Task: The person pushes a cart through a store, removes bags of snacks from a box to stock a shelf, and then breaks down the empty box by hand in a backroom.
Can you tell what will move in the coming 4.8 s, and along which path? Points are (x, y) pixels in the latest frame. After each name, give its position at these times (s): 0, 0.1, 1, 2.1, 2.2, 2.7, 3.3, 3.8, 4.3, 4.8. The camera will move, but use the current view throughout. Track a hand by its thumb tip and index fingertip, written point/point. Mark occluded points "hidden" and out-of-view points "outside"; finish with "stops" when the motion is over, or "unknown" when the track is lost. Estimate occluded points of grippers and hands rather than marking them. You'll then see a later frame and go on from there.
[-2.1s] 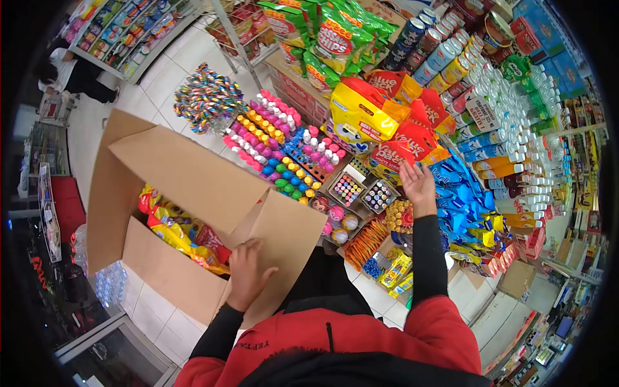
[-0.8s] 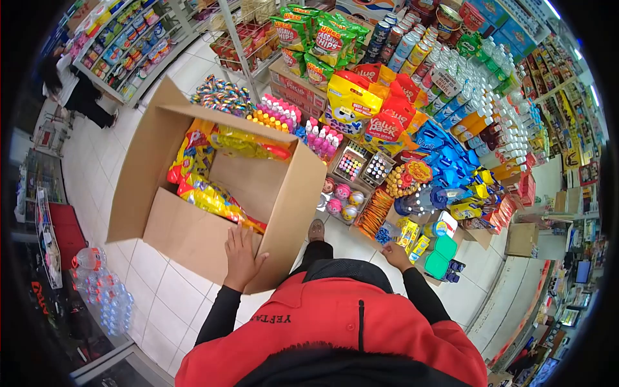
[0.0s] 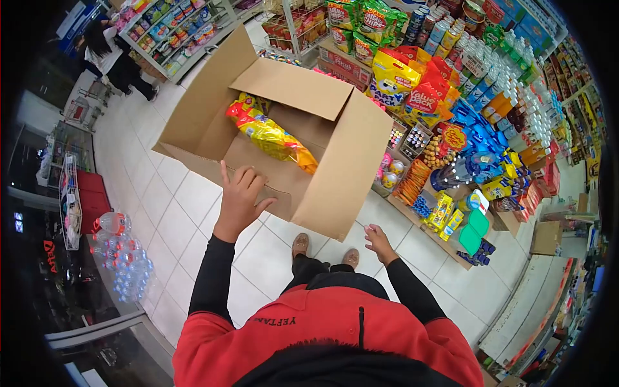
large brown cardboard box printed JANGAN DIBANTING: (279, 140) (278, 138) (283, 135) (250, 150) (243, 149) (218, 118) (188, 110) (173, 102) (179, 74) (193, 64)
metal shopping cart with red and yellow handle: hidden hidden (204, 100) (201, 163) (196, 166) (203, 176) (209, 144) (194, 129) (185, 114) (193, 105)
left hand: (277, 200)/(266, 181) (270, 188)/(264, 161) (217, 169)/(227, 165) (179, 189)/(176, 191) (177, 194)/(174, 196) (196, 194)/(196, 199) (143, 132)/(133, 121) (127, 127)/(126, 120) (121, 90)/(123, 90) (131, 71)/(128, 73)
right hand: (367, 227)/(368, 227) (359, 220)/(359, 222) (250, 206)/(257, 178) (269, 196)/(258, 177) (265, 184)/(254, 169) (247, 138)/(247, 115) (219, 124)/(220, 114) (200, 101)/(203, 102) (180, 97)/(184, 92) (273, 91)/(282, 88)

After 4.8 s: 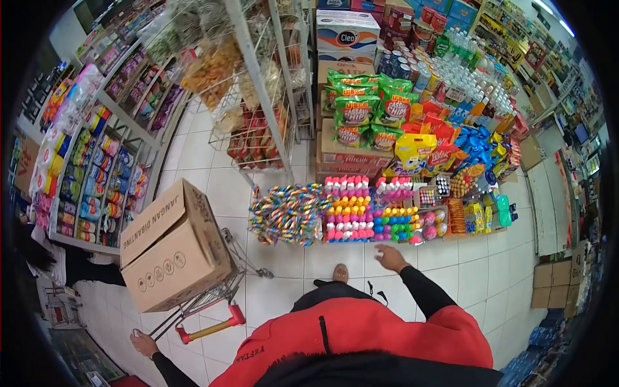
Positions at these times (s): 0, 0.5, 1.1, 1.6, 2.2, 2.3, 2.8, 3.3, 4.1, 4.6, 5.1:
metal shopping cart with red and yellow handle: (213, 288) (220, 236) stops
taped bundle of green U'Bee cassava chip bags: (354, 114) (354, 114) (341, 110) (333, 106) (324, 116) (325, 115) (327, 112) (325, 115) (322, 119) (335, 119) (335, 119)
bundle of green U'Bee cassava chip bags: (393, 112) (393, 112) (393, 112) (393, 112) (388, 115) (382, 117) (380, 116) (383, 117) (382, 116) stops
left hand: (135, 329)/(133, 332) (295, 142)/(296, 141) (327, 125)/(328, 126) (322, 128)/(316, 121) (311, 125)/(314, 126) (312, 124)/(316, 125) (304, 104)/(312, 106) unknown
right hand: (374, 258)/(375, 247) (368, 138)/(366, 140) (361, 125)/(356, 127) (385, 124)/(391, 124) (398, 115)/(391, 117) (393, 118)/(386, 120) (400, 101)/(398, 100) (390, 97)/(390, 95) (389, 96)/(388, 94) (415, 186)/(414, 188) (400, 278)/(402, 280)

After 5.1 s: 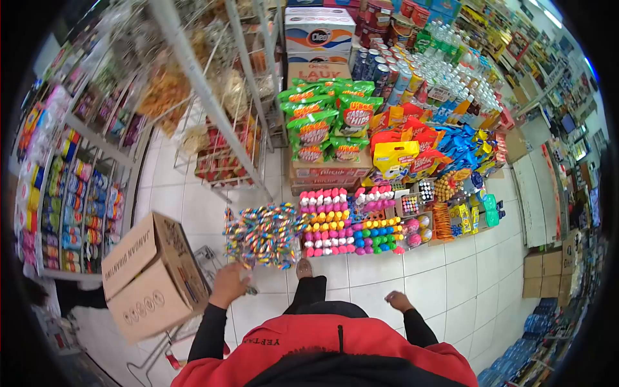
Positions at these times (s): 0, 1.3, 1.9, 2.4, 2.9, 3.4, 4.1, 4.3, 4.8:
large brown cardboard box printed JANGAN DIBANTING: (157, 278) (141, 270) (123, 184) (129, 121) (153, 68) (172, 37) (186, 13) (187, 9) outside
metal shopping cart with red and yellow handle: (198, 305) (149, 327) (114, 227) (112, 148) (139, 84) (161, 47) (180, 17) (183, 13) (192, 3)
left hand: (251, 280)/(243, 267) (121, 353)/(120, 348) (78, 244)/(81, 240) (81, 150)/(84, 149) (114, 79)/(116, 78) (143, 39)/(144, 39) (166, 11)/(166, 12) (170, 6)/(170, 7) outside
right hand: (384, 298)/(387, 299) (202, 331)/(209, 326) (153, 242)/(161, 240) (138, 162)/(146, 162) (157, 90)/(161, 91) (177, 49)/(181, 49) (193, 19)/(196, 18) (194, 14)/(198, 13) (203, 3)/(205, 3)

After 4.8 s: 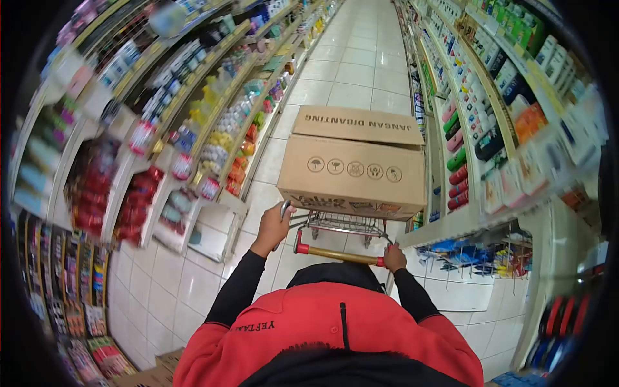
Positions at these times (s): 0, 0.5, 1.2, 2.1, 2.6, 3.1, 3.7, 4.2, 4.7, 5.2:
large brown cardboard box printed JANGAN DIBANTING: (354, 163) (354, 57) (360, 12) outside outside outside outside stops
metal shopping cart with red and yellow handle: (343, 227) (351, 89) (357, 25) outside outside outside outside outside stops
left hand: (289, 208)/(289, 205) (314, 62)/(314, 65) (339, 8)/(337, 11) outside outside outside outside outside stops
right hand: (385, 249)/(394, 248) (380, 118)/(388, 121) (377, 44)/(381, 45) (372, 7)/(374, 8) outside outside outside outside stops

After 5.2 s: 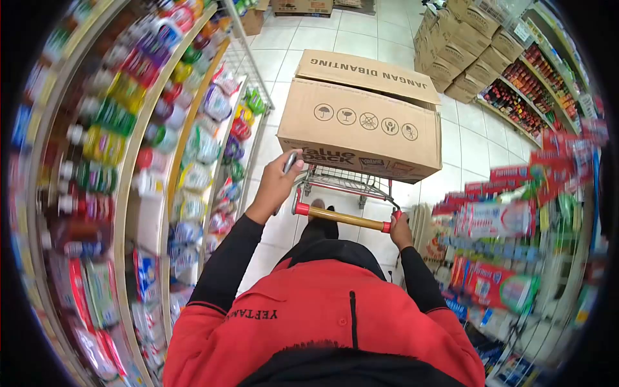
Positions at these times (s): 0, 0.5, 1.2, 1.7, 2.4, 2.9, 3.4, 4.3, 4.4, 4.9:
large brown cardboard box printed JANGAN DIBANTING: (362, 116) (375, 14) outside outside outside outside outside outside outside outside
metal shopping cart with red and yellow handle: (348, 189) (366, 80) (371, 9) outside outside outside outside outside outside outside
left hand: (300, 161)/(301, 152) (341, 12)/(339, 16) outside outside outside outside outside outside outside outside
right hand: (392, 217)/(399, 217) (405, 89)/(410, 91) (397, 10)/(402, 12) outside outside outside outside outside outside outside

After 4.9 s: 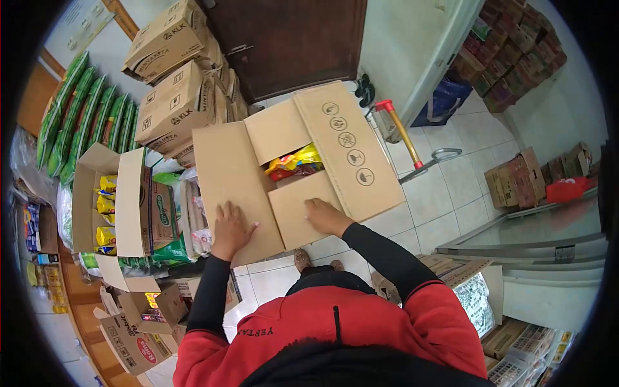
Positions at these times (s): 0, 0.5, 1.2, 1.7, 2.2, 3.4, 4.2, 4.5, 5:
large brown cardboard box printed JANGAN DIBANTING: (295, 169) (318, 161) (320, 170) (336, 190) (340, 209) (333, 159) (317, 198) (312, 191) (293, 166)
yellow and red snack bag: hidden (314, 170) (314, 170) (314, 170) (314, 170) (314, 170) (314, 170) (314, 170) (312, 182)
left hand: (258, 223)/(240, 208) (257, 204)/(248, 190) (264, 174)/(264, 160) (250, 135)/(240, 109) (272, 231)/(243, 211) (260, 173)/(252, 171) (303, 276)/(293, 243) (302, 260)/(289, 244) (293, 244)/(292, 241)
right hand: (307, 214)/(309, 202) (376, 166)/(384, 145) (378, 189)/(397, 175) (392, 238)/(396, 225) (380, 246)/(390, 224) (404, 144)/(413, 134) (409, 156)/(421, 147) (412, 151)/(423, 140) (311, 203)/(304, 186)

